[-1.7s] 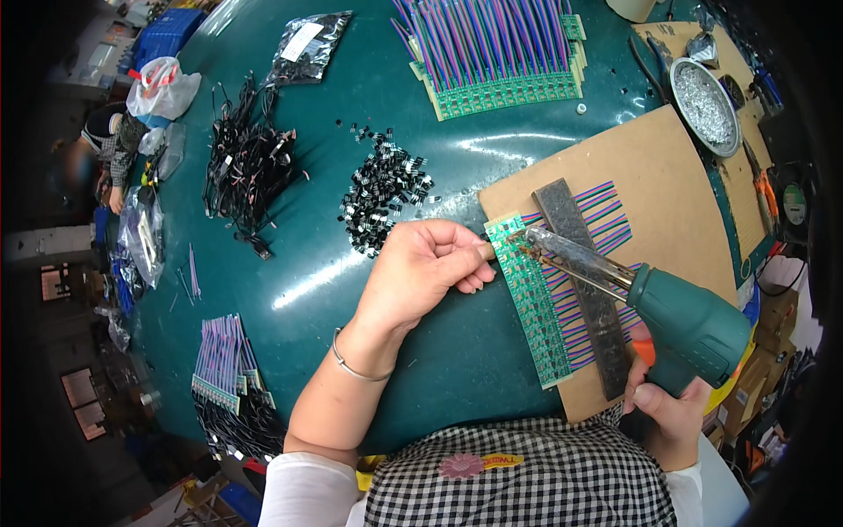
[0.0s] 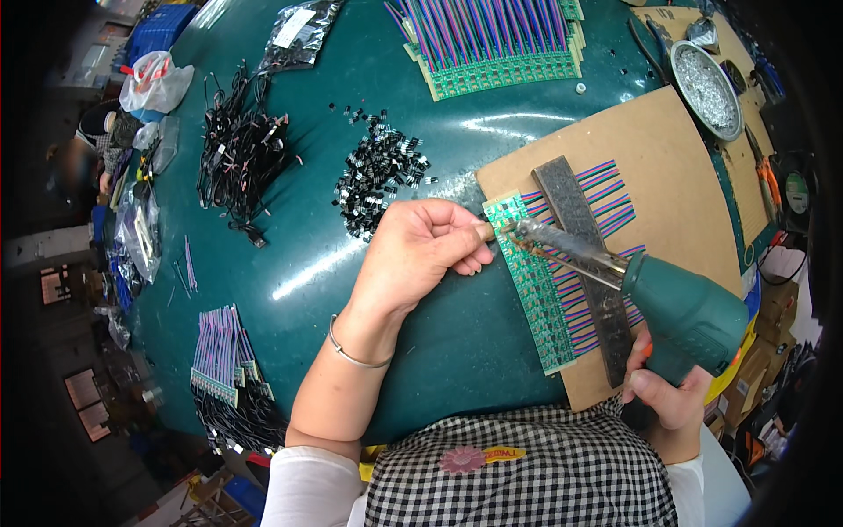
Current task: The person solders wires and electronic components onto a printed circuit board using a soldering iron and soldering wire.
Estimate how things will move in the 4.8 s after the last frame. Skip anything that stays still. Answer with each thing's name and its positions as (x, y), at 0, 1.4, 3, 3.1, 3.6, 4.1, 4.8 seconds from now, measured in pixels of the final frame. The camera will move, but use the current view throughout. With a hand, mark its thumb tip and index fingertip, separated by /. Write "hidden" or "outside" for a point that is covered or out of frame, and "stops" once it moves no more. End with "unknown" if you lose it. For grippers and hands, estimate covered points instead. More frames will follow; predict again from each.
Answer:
green soldering gun: (661, 296) (662, 279) (778, 246) (778, 247) (726, 279) (714, 279) (631, 293)
small black component: hidden hidden hidden hidden (398, 233) (495, 308) (576, 382)
right hand: (632, 380)/(643, 324) (634, 372)/(649, 300) (748, 317)/(750, 255) (746, 322)/(749, 258) (690, 374)/(705, 296) (664, 382)/(683, 298) (588, 384)/(600, 312)

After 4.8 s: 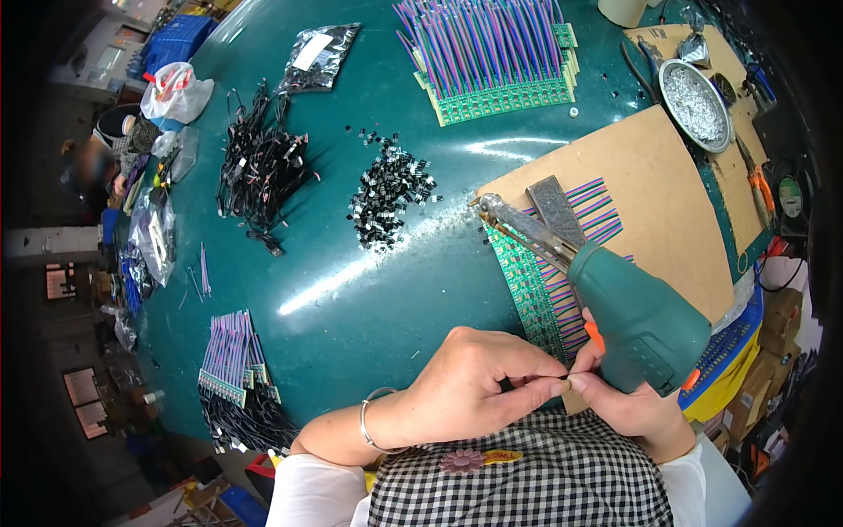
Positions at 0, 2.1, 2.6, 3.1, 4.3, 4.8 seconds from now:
green soldering gun: (616, 296) (657, 299) (652, 312) (684, 293) (648, 282) (640, 288)
small black component: (566, 379) (493, 255) stops
left hand: (553, 387)/(555, 376) (486, 251)/(489, 258) unknown
right hand: (579, 384)/(587, 315) (624, 379)/(636, 331) (620, 391)/(639, 337) (649, 373)/(662, 315) (603, 386)/(621, 305) (578, 397)/(605, 310)

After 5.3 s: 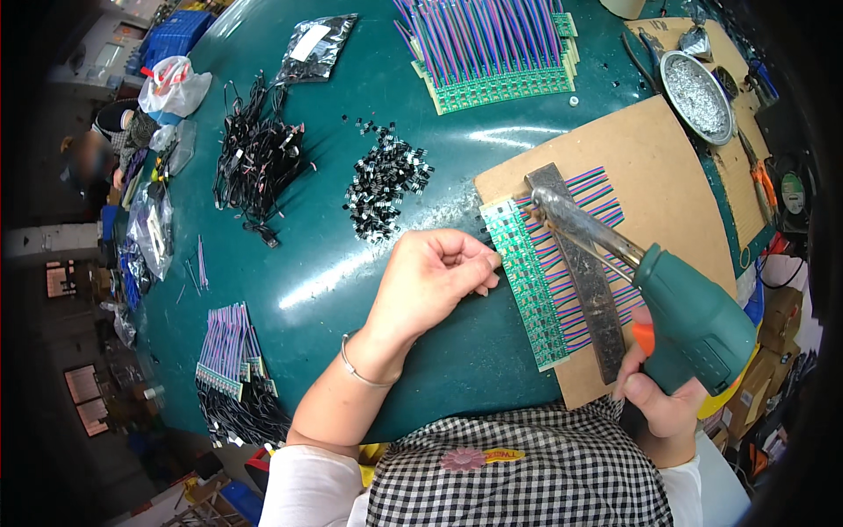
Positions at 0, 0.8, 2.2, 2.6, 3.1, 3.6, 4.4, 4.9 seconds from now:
green soldering gun: (672, 292) (650, 310) (696, 293) (805, 240) hidden (701, 283) (644, 258) (657, 265)
small black component: hidden hidden hidden hidden hidden (396, 205) (609, 365) (603, 368)
left hand: (491, 258)/(494, 261) (490, 257)/(492, 262) (490, 253)/(492, 258) (486, 256)/(484, 264) (451, 242)/(454, 243) (398, 216)/(388, 209) (567, 373)/(582, 358) (579, 399)/(593, 380)
right hand: (626, 383)/(638, 329) (622, 392)/(633, 344) (661, 378)/(675, 311) (768, 291)/(763, 236) (790, 318)/(808, 253) (666, 370)/(690, 296) (608, 371)/(631, 292) (602, 369)/(636, 290)

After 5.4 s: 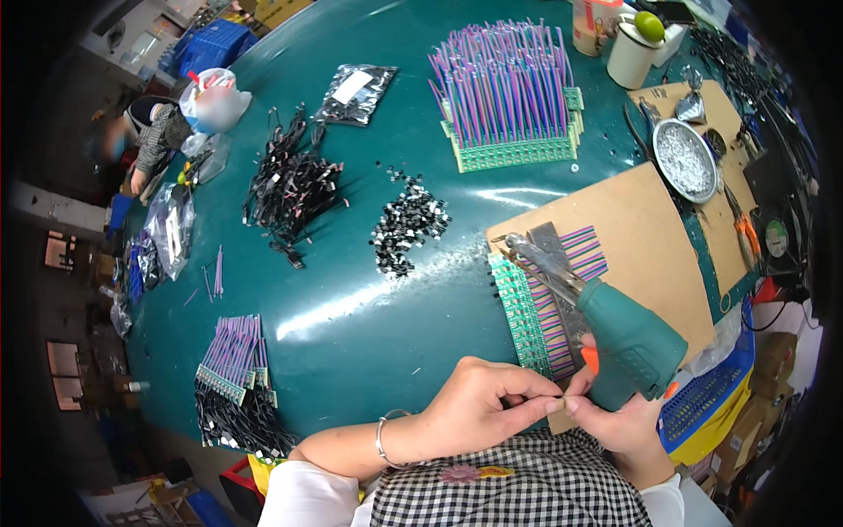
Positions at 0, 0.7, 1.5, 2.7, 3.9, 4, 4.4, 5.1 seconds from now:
green soldering gun: (615, 323) (660, 354) (635, 362) (639, 373) (656, 373) (656, 374) (651, 367) (614, 346)
small black component: (564, 398) (504, 308) stops
small black component: hidden hidden hidden hidden (413, 261) (411, 262) (481, 316) (554, 410)
left hand: (547, 407)/(552, 396) (498, 307)/(499, 314) (497, 306)/(498, 315) (500, 306)/(499, 314) (408, 268)/(400, 262) (406, 267)/(399, 264) (471, 323)/(462, 309) (545, 417)/(548, 407)
right hand: (570, 410)/(596, 338) (627, 420)/(643, 365) (603, 425)/(617, 386) (604, 432)/(623, 392) (611, 433)/(636, 377) (612, 433)/(636, 377) (605, 427)/(629, 369) (560, 414)/(577, 360)

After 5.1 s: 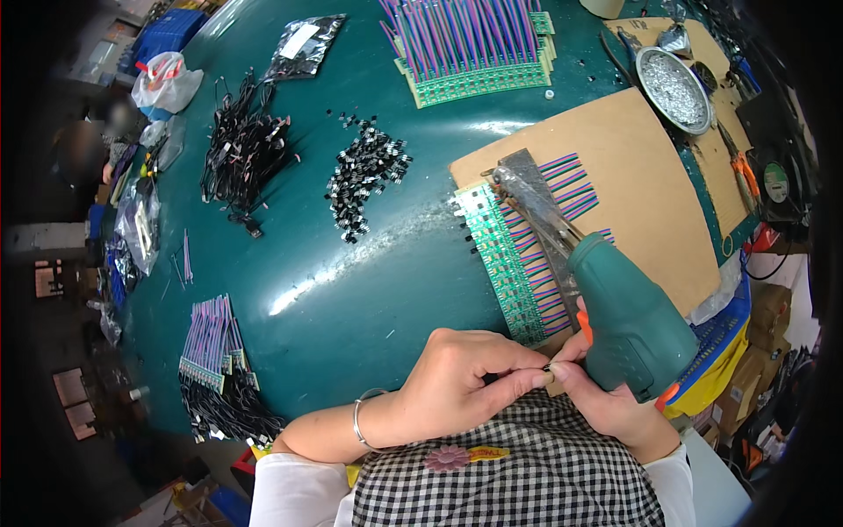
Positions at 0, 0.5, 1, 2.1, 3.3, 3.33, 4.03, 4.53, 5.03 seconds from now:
green soldering gun: (614, 290) (648, 343) (641, 354) (654, 342) (641, 341) (641, 341) (746, 275) (761, 184) (724, 281)
small black component: (549, 369) (487, 263) hidden (490, 262) (489, 262) (489, 262) (486, 262) (471, 264) (485, 262)
left hand: (539, 379)/(541, 366) (478, 266)/(483, 271) unknown
right hand: (557, 373)/(571, 308) (588, 405)/(604, 379) (593, 405)/(606, 395) (602, 407)/(622, 356) (593, 401)/(616, 354) (593, 402)/(617, 355) (689, 347)/(710, 281) (722, 231)/(739, 202) (675, 348)/(706, 290)

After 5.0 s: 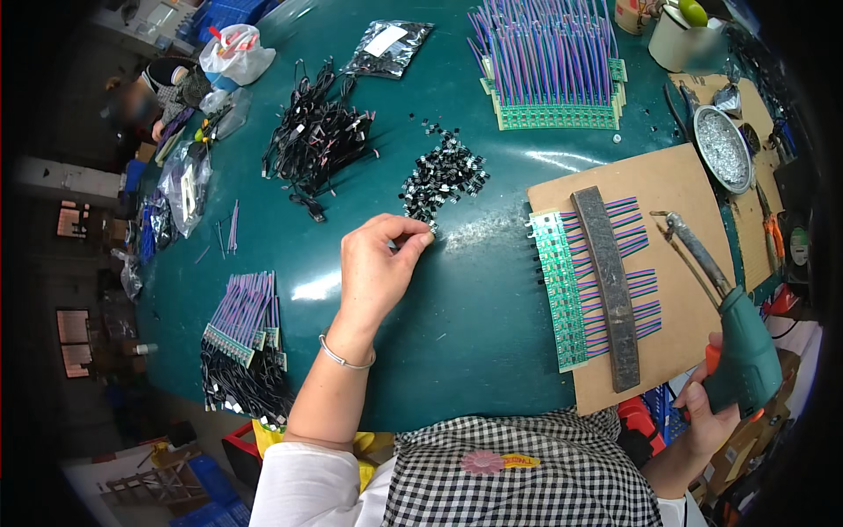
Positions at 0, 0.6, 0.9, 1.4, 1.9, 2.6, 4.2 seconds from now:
green soldering gun: (743, 329) (681, 332) (673, 324) (669, 330) (661, 316) (621, 310) (658, 386)
small black component: (432, 232) (431, 236) (424, 244) (423, 240) (434, 232) (581, 379) (545, 295)
left hand: (426, 236)/(423, 230) (422, 240)/(415, 237) (416, 247)/(408, 243) (413, 249)/(408, 247) (422, 236)/(423, 237) (576, 383)/(561, 372) (540, 295)/(538, 301)
right hand: (694, 384)/(727, 336) (664, 390)/(682, 363) (654, 386)/(667, 364) (646, 393)/(662, 356) (639, 380)/(657, 352) (589, 382)/(603, 363) (612, 438)/(637, 393)

